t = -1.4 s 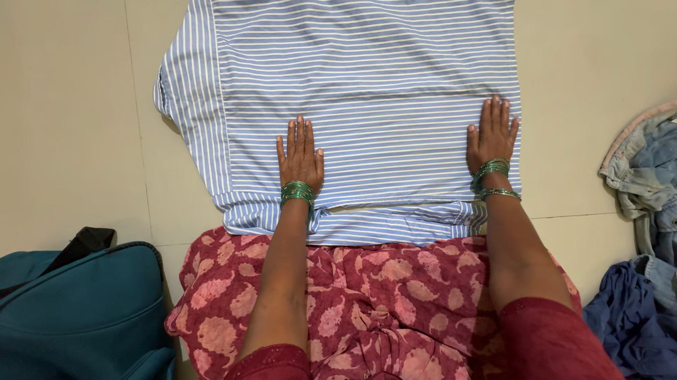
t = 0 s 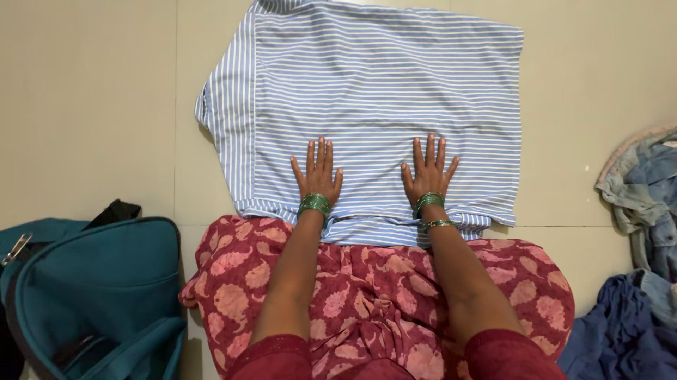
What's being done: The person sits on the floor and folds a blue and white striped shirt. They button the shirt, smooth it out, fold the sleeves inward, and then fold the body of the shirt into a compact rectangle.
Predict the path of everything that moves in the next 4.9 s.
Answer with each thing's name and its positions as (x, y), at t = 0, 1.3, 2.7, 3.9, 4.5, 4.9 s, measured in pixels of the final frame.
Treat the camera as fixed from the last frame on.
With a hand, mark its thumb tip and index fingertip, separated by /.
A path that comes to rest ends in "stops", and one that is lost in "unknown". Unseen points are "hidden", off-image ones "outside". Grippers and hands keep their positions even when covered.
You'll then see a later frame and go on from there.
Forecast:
left hand: (339, 169)/(329, 141) (298, 137)/(280, 110) (303, 145)/(285, 117) (293, 114)/(275, 88) stops
right hand: (404, 164)/(416, 138) (366, 132)/(376, 104) (392, 132)/(405, 106) (397, 152)/(410, 125) (365, 104)/(372, 76) (456, 74)/(474, 50)

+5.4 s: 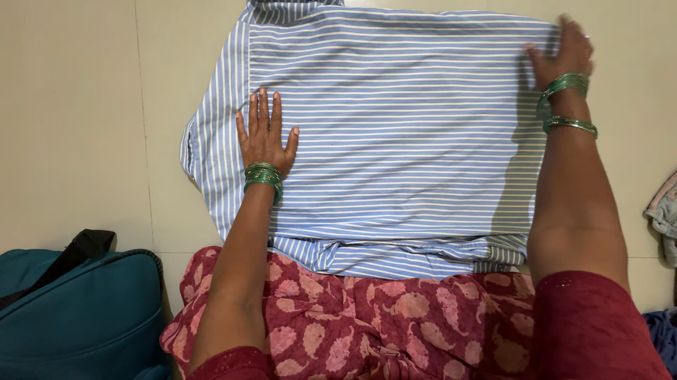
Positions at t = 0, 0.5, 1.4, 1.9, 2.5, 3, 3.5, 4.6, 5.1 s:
blue and white striped shirt: (389, 137) (387, 136) (384, 136) (396, 132) (394, 129) (388, 131) (383, 131) (395, 153) (391, 151)
left hand: (294, 126)/(277, 93) (294, 126)/(276, 92) (293, 124)/(274, 89) (297, 125)/(279, 90) (295, 123)/(277, 89) (293, 121)/(274, 87) (289, 119)/(269, 87) (298, 144)/(277, 124) (255, 15)/(230, 8)
right hand: (517, 60)/(560, 20) (529, 89)/(529, 80) (543, 91)/(553, 78) (597, 37)/(626, 11) (522, 96)/(542, 66) (473, 180)/(480, 146) (531, 160)/(558, 133) (434, 131)/(439, 97) (429, 136)/(434, 100)

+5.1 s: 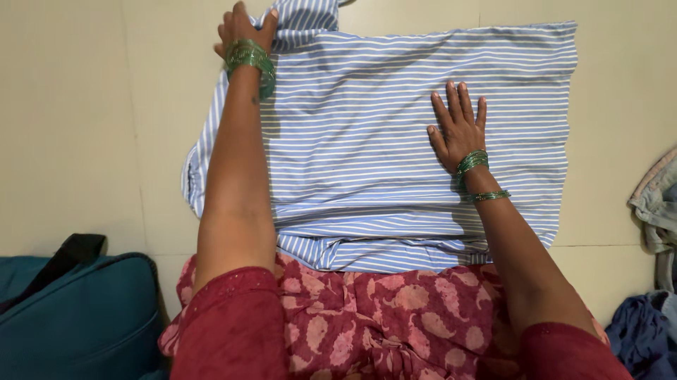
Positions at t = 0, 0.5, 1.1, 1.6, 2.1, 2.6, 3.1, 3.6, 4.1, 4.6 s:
left hand: (270, 18)/(246, 13) (272, 12)/outside (297, 86)/(270, 50) (297, 88)/(270, 51) (296, 88)/(273, 51) (295, 83)/(271, 45) (299, 84)/(276, 45) (295, 74)/(269, 37) (300, 80)/(284, 43) (310, 101)/(290, 66)
right hand: (430, 126)/(434, 93) (431, 126)/(434, 93) (438, 127)/(442, 95) (490, 69)/(493, 41) (450, 53)/(470, 24) (465, 67)/(486, 33) (473, 67)/(499, 33) (436, 91)/(448, 56) stops

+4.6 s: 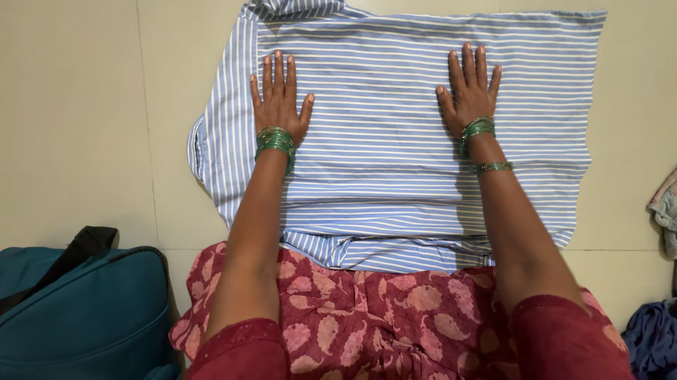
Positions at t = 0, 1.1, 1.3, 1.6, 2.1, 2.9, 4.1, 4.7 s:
blue and white striped shirt: (402, 137) (408, 123) (400, 116) stops
left hand: (309, 92)/(289, 56) (308, 88)/(291, 51) (309, 90)/(292, 54) (308, 87)/(291, 51) (308, 66)/(293, 32) (307, 124)/(300, 92) (302, 118)/(296, 86) (299, 115)/(292, 83)
right hand: (438, 85)/(453, 50) (524, 56)/(556, 26) (519, 57)/(548, 31) (434, 122)/(443, 87) (447, 89)/(458, 53) (428, 82)/(445, 52) (533, 104)/(557, 78) (394, 156)/(401, 121)

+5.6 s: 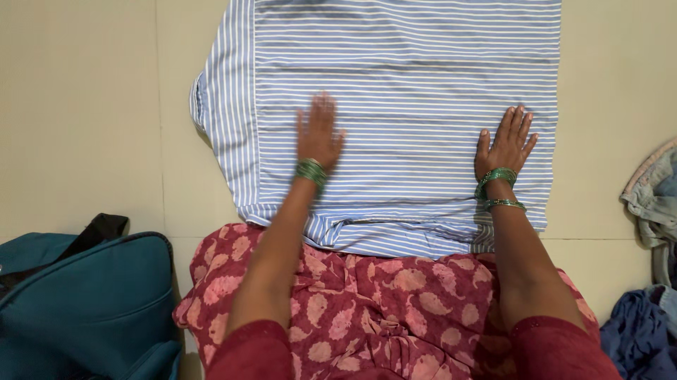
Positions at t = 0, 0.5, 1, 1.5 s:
left hand: (342, 129)/(331, 99) (304, 146)/(286, 116) stops
right hand: (486, 131)/(514, 107) (487, 136)/(516, 112) (388, 138)/(408, 107) (412, 141)/(430, 109)

